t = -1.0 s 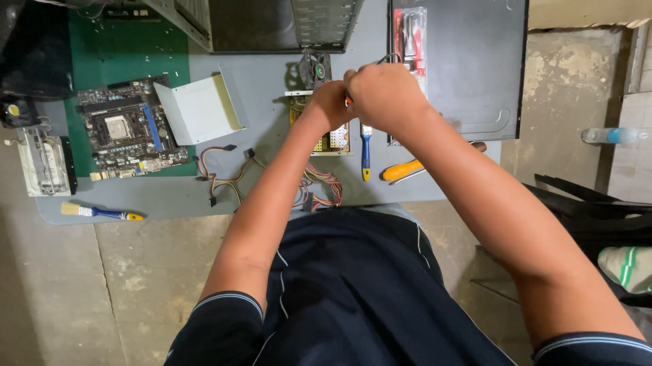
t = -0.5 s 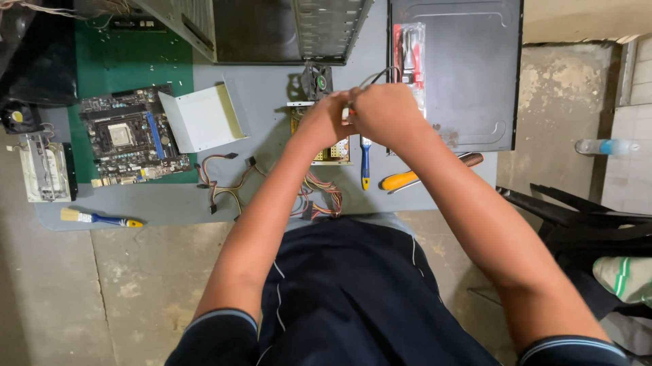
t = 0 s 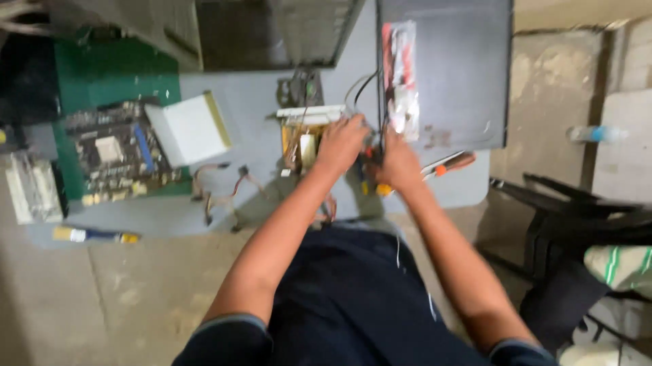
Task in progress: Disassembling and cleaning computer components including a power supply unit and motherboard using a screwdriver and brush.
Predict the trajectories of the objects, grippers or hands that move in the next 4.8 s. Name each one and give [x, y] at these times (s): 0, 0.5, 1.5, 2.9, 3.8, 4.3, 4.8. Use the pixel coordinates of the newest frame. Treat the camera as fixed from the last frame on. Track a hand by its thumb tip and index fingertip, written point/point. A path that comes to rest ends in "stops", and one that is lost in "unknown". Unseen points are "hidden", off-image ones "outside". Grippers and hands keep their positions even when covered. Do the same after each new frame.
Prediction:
screwdriver with black and orange handle: [368, 150] [366, 158] [377, 175] [371, 179] [374, 166] [380, 203] [296, 201]
paintbrush with blue and yellow handle: [364, 175] [364, 175] [364, 175] [364, 175] [364, 175] [364, 175] [361, 153]
left hand: [361, 152]/[367, 133] [252, 143]/[251, 138] [311, 185]/[285, 174] [301, 183]/[282, 168] [300, 187]/[281, 171] [326, 219]/[318, 196] [306, 215]/[299, 200]
right hand: [375, 171]/[382, 138] [375, 173]/[382, 164] [367, 178]/[369, 182] [364, 181]/[367, 181] [369, 176]/[375, 168] [359, 204]/[361, 207] [374, 178]/[373, 179]

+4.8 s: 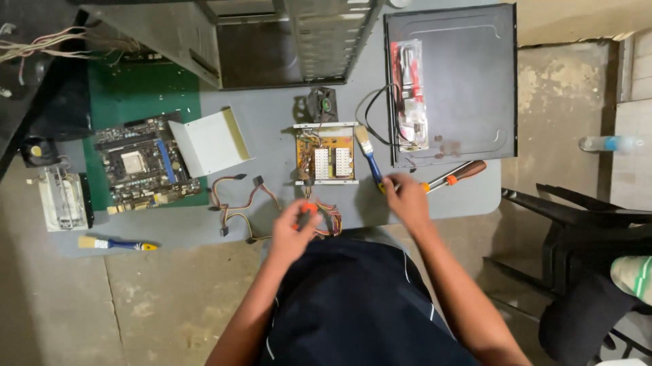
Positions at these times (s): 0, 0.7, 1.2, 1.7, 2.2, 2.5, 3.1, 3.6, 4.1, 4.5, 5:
screwdriver with black and orange handle: [308, 205] [277, 194] [269, 180] [262, 187] [249, 193] stops
paintbrush with blue and yellow handle: [370, 159] [368, 162] [375, 161] [337, 166] [331, 153] [337, 152] [335, 138] [333, 148] [332, 156] [343, 143] [345, 136]
left hand: [318, 218]/[310, 204] [278, 208]/[274, 199] [269, 199]/[268, 191] [261, 204]/[261, 197] [252, 211]/[251, 203] stops
right hand: [383, 181]/[382, 183] [367, 184]/[382, 177] [381, 185]/[388, 180] [357, 167]/[356, 166] [347, 156]/[351, 159] [354, 151]/[355, 157] [353, 143]/[351, 146] [349, 149]/[349, 152] [348, 155]/[347, 159] [360, 143]/[356, 142] [362, 140]/[355, 141]

